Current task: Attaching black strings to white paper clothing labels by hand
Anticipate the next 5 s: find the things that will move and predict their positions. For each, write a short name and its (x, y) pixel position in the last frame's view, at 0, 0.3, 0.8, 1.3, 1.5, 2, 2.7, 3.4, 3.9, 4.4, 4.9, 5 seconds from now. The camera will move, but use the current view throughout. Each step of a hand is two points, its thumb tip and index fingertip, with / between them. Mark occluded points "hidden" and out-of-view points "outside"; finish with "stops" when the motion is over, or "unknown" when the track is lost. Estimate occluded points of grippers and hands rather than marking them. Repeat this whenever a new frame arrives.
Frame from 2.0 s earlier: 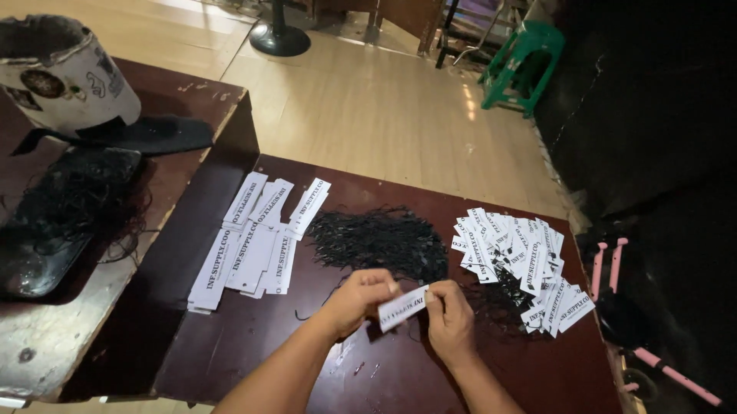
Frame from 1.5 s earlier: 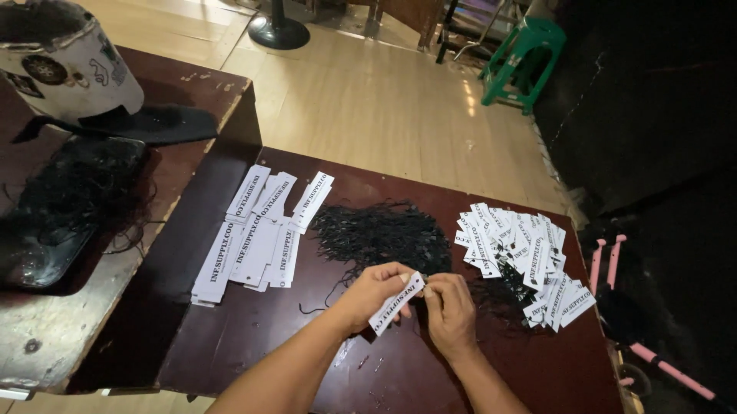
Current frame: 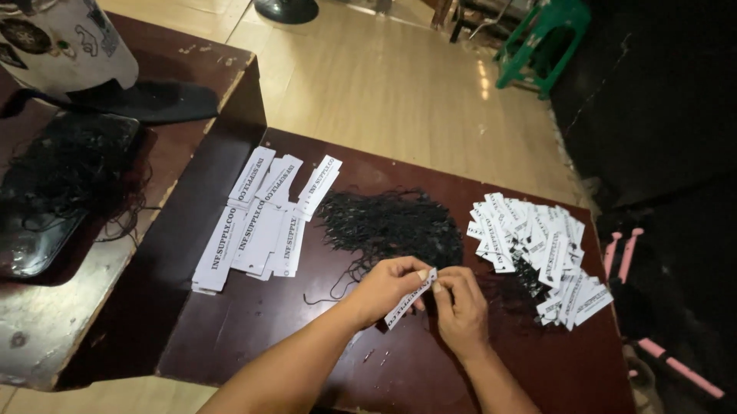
white printed paper label: (410, 298) (409, 300) (411, 308) (420, 316) (418, 314) (418, 314) (445, 276) (512, 259) (578, 266) (570, 267) stops
thin black string: (435, 282) (433, 282) (430, 283) (429, 285) (428, 285) (428, 288) (433, 299) (488, 289) (539, 286) hidden hidden hidden
left hand: (429, 274)/(435, 280) (425, 274)/(432, 282) (427, 274)/(428, 284) (428, 280)/(424, 289) (427, 281)/(423, 290) (425, 283)/(421, 292) (390, 239)/(389, 249) (385, 239)/(382, 243) (410, 258)/(412, 255) (388, 237)/(389, 241) (392, 244)/(395, 249) (394, 247)/(396, 251)
right hand: (441, 283)/(438, 286) (438, 284)/(434, 288) (437, 285)/(435, 288) (436, 287)/(433, 289) (434, 287)/(432, 289) (436, 290)/(433, 286) (446, 286)/(445, 290) (494, 279)/(490, 285) (569, 276)/(569, 282) (442, 290)/(438, 279) (421, 292)/(415, 271) (418, 292)/(412, 267)

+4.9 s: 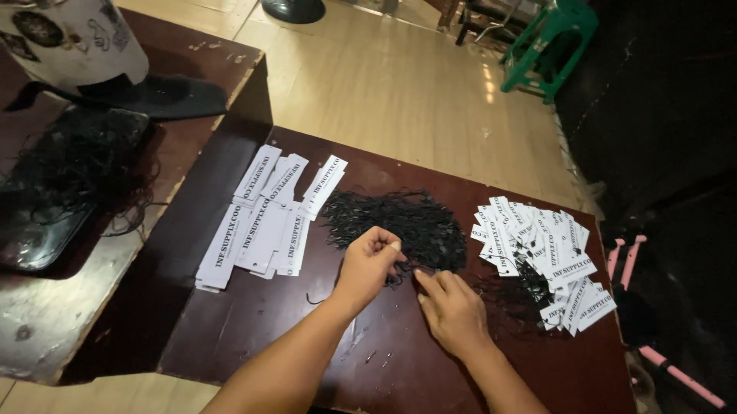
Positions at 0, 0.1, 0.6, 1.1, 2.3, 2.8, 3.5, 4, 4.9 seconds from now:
thin black string: (408, 271) (407, 264) (411, 270) (430, 276) (432, 282) (429, 268) (419, 286) stops
left hand: (396, 246)/(398, 250) (398, 248)/(400, 252) (400, 252)/(403, 252) (418, 289)/(431, 269) (426, 276)/(421, 279) (407, 259)/(404, 264) (414, 269)/(393, 275) (322, 194)/(305, 190) (269, 205)/(270, 208)
right hand: (424, 295)/(418, 273) (420, 294)/(415, 269) (418, 280)/(422, 280) (437, 280)/(435, 276) (443, 281)/(437, 283) (453, 279)/(448, 279) (427, 289)/(425, 294) stops

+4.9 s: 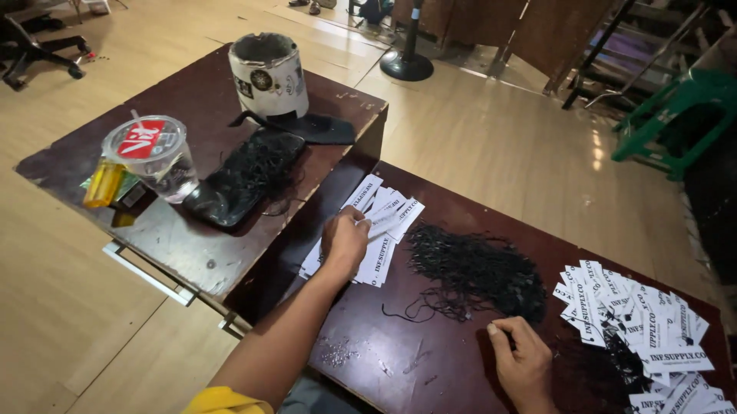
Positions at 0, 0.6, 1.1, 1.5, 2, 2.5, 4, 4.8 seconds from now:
white printed paper label: (380, 219) (449, 297) (490, 318) (469, 323) (470, 337) (460, 351) (451, 345) (473, 344)
left hand: (365, 223)/(365, 225) (428, 282)/(436, 269) (489, 302)/(493, 288) (484, 305)/(491, 302) (490, 323)/(496, 322) (482, 328)/(481, 331) (490, 322)/(494, 335) (477, 332)/(502, 332)

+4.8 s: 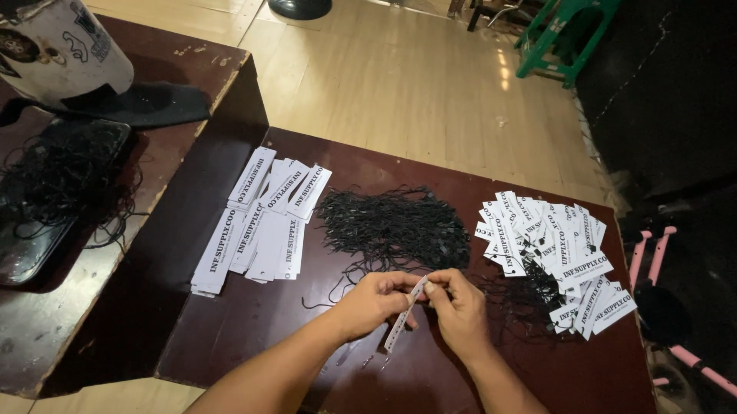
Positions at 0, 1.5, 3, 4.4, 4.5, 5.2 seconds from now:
white printed paper label: (405, 313) (393, 317) (438, 261) (550, 282) (567, 283) (555, 269)
thin black string: (424, 289) (416, 296) (441, 304) hidden hidden hidden
left hand: (406, 303)/(431, 293) (419, 290)/(415, 297) (402, 269)/(399, 278) (404, 280)/(407, 288) (407, 284)/(409, 290) (412, 288)/(413, 297)
right hand: (429, 285)/(425, 283) (420, 296)/(423, 296) (448, 278)/(456, 285) (548, 315)/(550, 318) (555, 314)/(559, 318) (554, 309)/(556, 299)

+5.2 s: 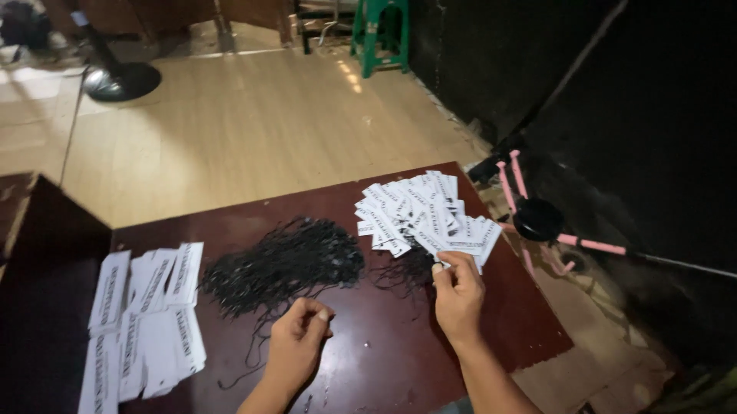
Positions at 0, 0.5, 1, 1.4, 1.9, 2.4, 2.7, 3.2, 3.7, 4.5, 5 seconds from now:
white printed paper label: (427, 233) (437, 252) stops
thin black string: hidden hidden (326, 289) (304, 306) (310, 307) (318, 305) (324, 306) (325, 287) (319, 300) (309, 287) (312, 289)
left hand: (322, 313)/(328, 320) (298, 301)/(303, 299) (300, 299)/(304, 294) (283, 293)/(289, 288) (285, 295)/(292, 291) (307, 305)/(310, 296) (317, 311)/(318, 293) (299, 295)/(302, 298) (318, 300)/(315, 305) (293, 288)/(295, 293) (298, 292)/(299, 296)
right hand: (440, 266)/(438, 257) (350, 272)/(345, 267) (345, 296)/(339, 292) (324, 319)/(310, 309) (328, 312)/(329, 314) (330, 315)/(334, 311) (333, 307)/(342, 308) (350, 282)/(345, 280) (325, 304)/(326, 310) (340, 299)/(322, 299) unknown

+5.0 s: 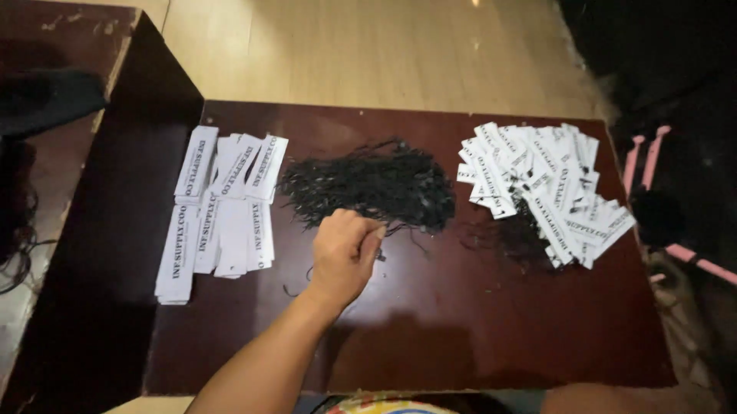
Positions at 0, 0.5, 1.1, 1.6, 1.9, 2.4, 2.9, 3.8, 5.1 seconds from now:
white printed paper label: hidden hidden hidden hidden hidden hidden hidden (214, 219) (395, 269)
thin black string: (397, 229) (390, 230) (390, 248) (388, 254) (389, 250) (383, 252) (378, 268) (387, 254) (415, 233)
left hand: (382, 227)/(380, 232) (377, 233)/(378, 235) (389, 245)/(393, 226) (388, 253)/(397, 234) (387, 251)/(398, 235) (375, 241)/(382, 232) (278, 230)/(256, 232) (226, 234)/(231, 209) (407, 242)/(413, 224)

